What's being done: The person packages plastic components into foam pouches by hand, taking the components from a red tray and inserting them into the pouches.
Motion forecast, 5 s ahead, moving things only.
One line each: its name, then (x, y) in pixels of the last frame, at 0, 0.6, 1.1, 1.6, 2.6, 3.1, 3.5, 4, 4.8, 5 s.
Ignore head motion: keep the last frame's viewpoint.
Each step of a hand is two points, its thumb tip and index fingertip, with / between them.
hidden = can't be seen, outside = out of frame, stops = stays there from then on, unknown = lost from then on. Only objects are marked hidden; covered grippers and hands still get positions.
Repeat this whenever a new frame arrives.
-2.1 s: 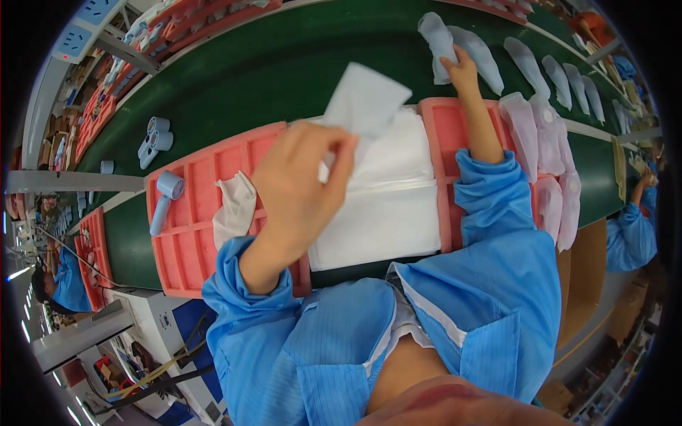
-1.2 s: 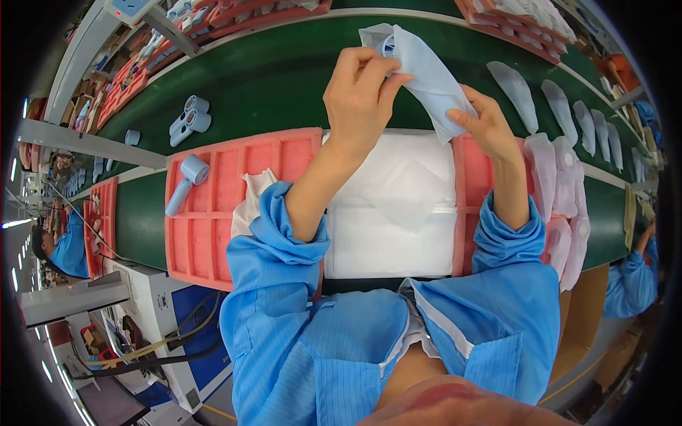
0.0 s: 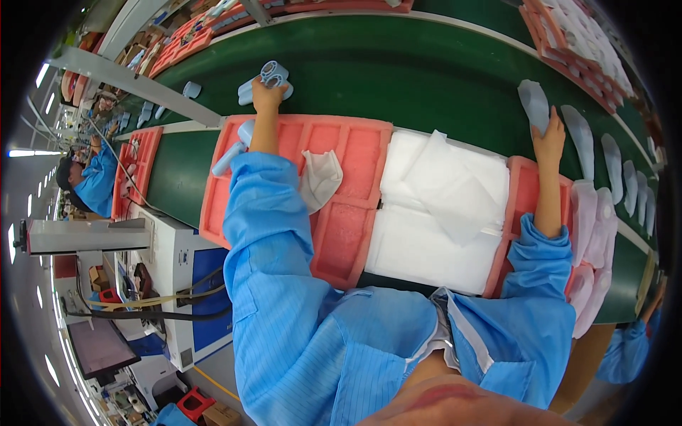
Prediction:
light blue handheld fan in a white pouch: (535, 106) (592, 151) stops
light blue handheld fan: (266, 85) (531, 135) (575, 151) (580, 182) (550, 156) (528, 154) (521, 125) (529, 133) (530, 98) (520, 100)
white foam pouch: (448, 189) (448, 189) (440, 175) (466, 186) (534, 126) (508, 142) (518, 121) (521, 127) (529, 94) (517, 97)
light blue handheld fan: (266, 72) (266, 72) (266, 72) (266, 72) (266, 72) (266, 72) (266, 72) (266, 72) (266, 72) (326, 76)
left hand: (290, 84)/(262, 75) (499, 173)/(495, 128) (476, 213)/(467, 206) (487, 163)/(484, 167) (506, 188)/(516, 180) (498, 165)/(505, 115) (492, 150)/(468, 95) (498, 151)/(487, 138) (359, 62)/(325, 44) (360, 75)/(334, 58)
right hand: (539, 126)/(553, 108) (507, 146)/(524, 108) (550, 153)/(564, 127) (576, 201)/(583, 159) (505, 163)/(533, 115) (493, 186)/(516, 125) (494, 165)/(507, 135) (509, 156)/(524, 135) (526, 129)/(537, 112) (523, 130)/(536, 108)

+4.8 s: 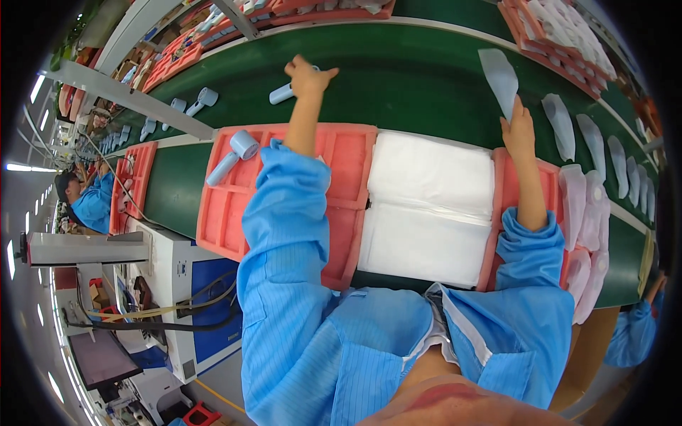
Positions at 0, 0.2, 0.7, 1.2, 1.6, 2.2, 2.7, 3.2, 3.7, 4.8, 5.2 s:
light blue handheld fan: (501, 85) (490, 89) (534, 109) stops
white foam pouch: (500, 82) (488, 87) (534, 109) stops
light blue handheld fan: (288, 91) (307, 87) (511, 126) (553, 137) (521, 145) (502, 126) (505, 133) (500, 124) (489, 123) (505, 93) (497, 87)
white foam pouch: hidden hidden hidden (466, 181) (474, 145) (442, 88) (482, 114) (478, 113) (475, 118) (506, 90) (496, 85)
light blue handheld fan: (204, 100) (204, 100) (204, 100) (204, 100) (204, 100) (204, 100) (204, 100) (204, 100) (204, 100) (204, 100) (253, 86)
left hand: (336, 71)/(302, 56) (338, 83)/(312, 69) (484, 156)/(474, 116) (469, 175)/(462, 172) (450, 132)/(449, 132) (427, 109)/(420, 101) (480, 176)/(488, 167) (454, 152)/(452, 105) (466, 145)/(444, 109) (289, 69)/(269, 55) (271, 91)/(253, 75)
right hand: (503, 118)/(512, 99) (500, 119)/(510, 96) (484, 137)/(494, 105) (547, 159)/(559, 123) (505, 168)/(509, 126) (480, 157)/(495, 120) (465, 146)/(488, 101) (458, 167)/(472, 110) (478, 147)/(482, 124) (505, 118)/(512, 100) (499, 110)/(507, 87)

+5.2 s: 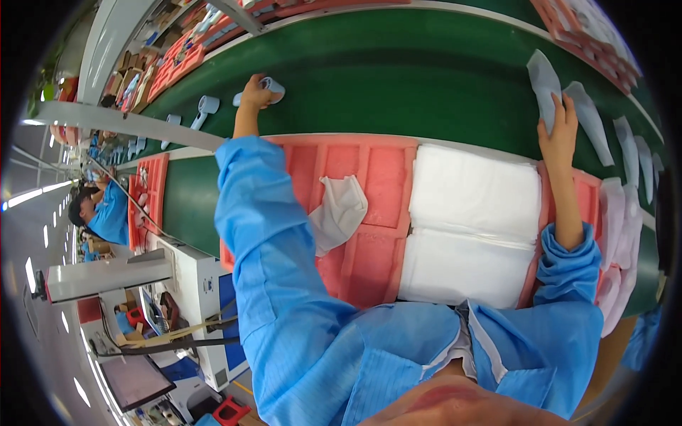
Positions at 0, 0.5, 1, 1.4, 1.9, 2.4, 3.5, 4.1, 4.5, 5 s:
light blue handheld fan: (546, 93) (591, 118) stops
white foam pouch: (545, 89) (591, 118) stops
light blue handheld fan: (262, 93) (582, 178) (635, 189) (605, 193) (598, 182) (583, 210) (593, 203) (556, 211) (556, 92) (561, 103)
white foam pouch: hidden hidden (523, 211) (547, 198) (524, 206) (574, 185) (583, 186) (539, 193) (554, 88) (561, 101)
light blue handheld fan: (206, 110) (206, 110) (206, 110) (206, 110) (206, 110) (206, 110) (206, 110) (206, 110) (206, 110) (235, 101)
left hand: (284, 92)/(262, 74) (527, 170)/(513, 86) (514, 197)/(505, 189) (513, 160)/(511, 164) (507, 165)/(507, 165) (497, 132)/(501, 133) (522, 196)/(501, 124) (469, 119)/(455, 114) (460, 85)/(441, 47) (249, 98)/(217, 104)
right hand: (544, 116)/(554, 91) (514, 159)/(535, 110) (586, 165)/(602, 131) (590, 205)/(601, 154) (585, 197)/(599, 149) (518, 188)/(532, 136) (506, 195)/(512, 158) (511, 197)/(509, 172) (555, 119)/(565, 99) (566, 138)/(572, 109)

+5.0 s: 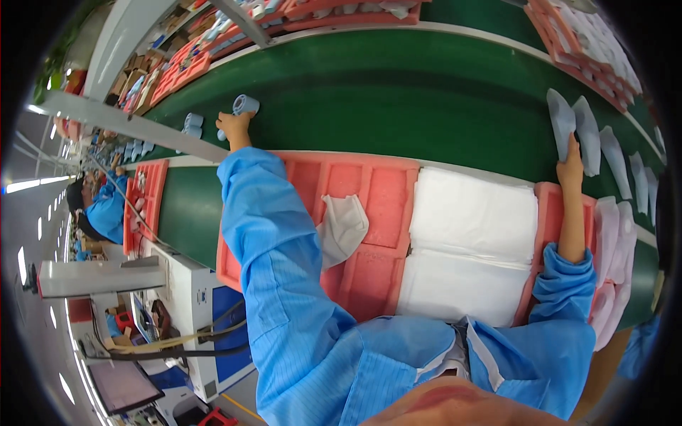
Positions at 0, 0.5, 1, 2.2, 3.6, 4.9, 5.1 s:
light blue handheld fan: (562, 126) (560, 121) (607, 164) stops
white foam pouch: (562, 124) (560, 119) (607, 164) stops
light blue handheld fan: (239, 112) (316, 91) (566, 180) (565, 196) (536, 153) (552, 111) (574, 130)
white foam pouch: hidden hidden hidden (518, 171) (525, 137) (551, 109) (574, 130)
left hand: (253, 110)/(220, 114) (323, 98)/(310, 77) (542, 190)/(525, 139) (512, 155)/(512, 157) (520, 173)/(496, 132) (504, 217)/(496, 207) (508, 220)/(499, 208)
right hand: (565, 160)/(572, 131) (556, 145)/(573, 119) (536, 183)/(553, 141) (551, 207)/(563, 161) (520, 188)/(535, 159) (562, 144)/(561, 124) (545, 153)/(537, 144)

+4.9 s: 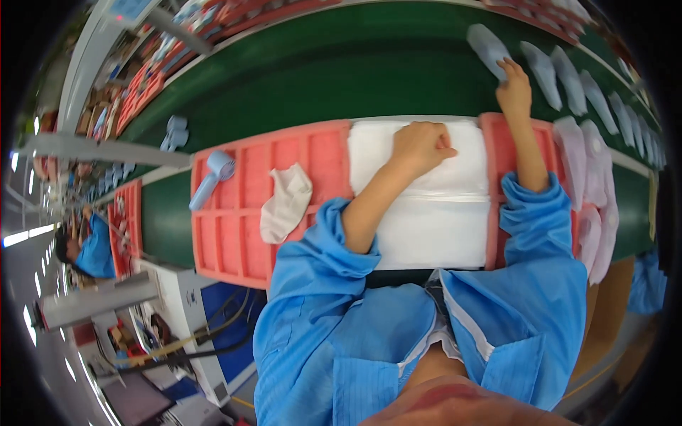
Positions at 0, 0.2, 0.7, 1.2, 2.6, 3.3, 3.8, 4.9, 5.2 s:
light blue handheld fan: (491, 52) (522, 66) stops
white foam pouch: (490, 51) (522, 66) stops
light blue handheld fan: (177, 140) (177, 140) (177, 140) (177, 140) (190, 130) (452, 102) (485, 90) (502, 122) (474, 116)
white foam pouch: hidden hidden hidden hidden hidden hidden (438, 161) (435, 89) (391, 70)
left hand: (453, 158)/(443, 149) (458, 159)/(447, 149) (456, 160)/(446, 151) (456, 160)/(447, 151) (208, 128)/(188, 125) (437, 118)/(429, 80) (458, 160)/(448, 148) (413, 89)/(411, 90) (387, 88)/(390, 83)
right hand: (508, 81)/(501, 62) (492, 93)/(481, 86) (493, 90)/(482, 87) (493, 89)/(483, 86) (495, 95)/(484, 92) (439, 111)/(442, 74) (477, 101)/(481, 77) (499, 148)/(498, 108) (470, 137)/(462, 103)

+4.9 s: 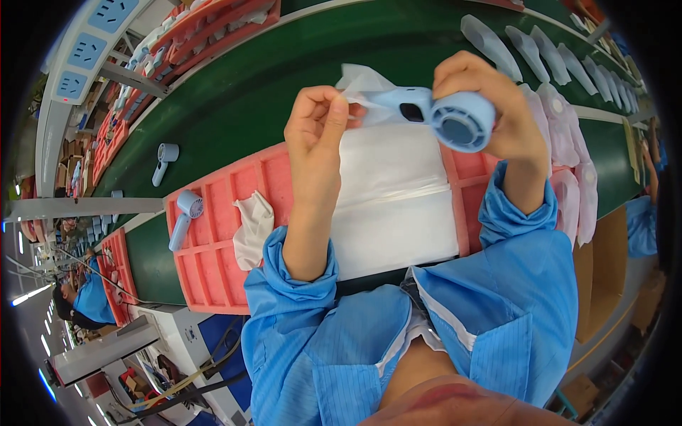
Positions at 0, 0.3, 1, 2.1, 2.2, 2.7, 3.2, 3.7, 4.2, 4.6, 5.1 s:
light blue handheld fan: (432, 113) (397, 115) (411, 90) (382, 71) (368, 95) (461, 41) (449, 38) (499, 47) stops
white foam pouch: (364, 94) (250, 108) (396, 87) (387, 62) (369, 88) (459, 39) (448, 36) (499, 47) stops
light blue handheld fan: (165, 160) (165, 160) (165, 160) (165, 160) (165, 160) (165, 160) (183, 149) (379, 91) (417, 75) (464, 70) (385, 114)
white foam pouch: hidden hidden hidden hidden hidden hidden hidden hidden (402, 159) (383, 135) (350, 91)
left hand: (349, 98)/(348, 99) (317, 105)/(321, 98) (403, 135)/(408, 99) (344, 103)/(324, 104) (298, 96)/(285, 98) (325, 82)/(306, 66) (209, 132)/(182, 130) (390, 108)/(355, 60) (417, 150)/(406, 145) (383, 109)/(382, 114) (334, 100)/(340, 97)
right hand: (451, 137)/(438, 97) (418, 132)/(396, 101) (404, 109)/(405, 49) (397, 116)/(407, 92) (389, 138)/(394, 117) (474, 68)/(478, 48) (462, 62)/(465, 39) (382, 112)/(377, 70) (414, 92)/(412, 61) (480, 98)/(468, 50) (388, 131)/(367, 86)

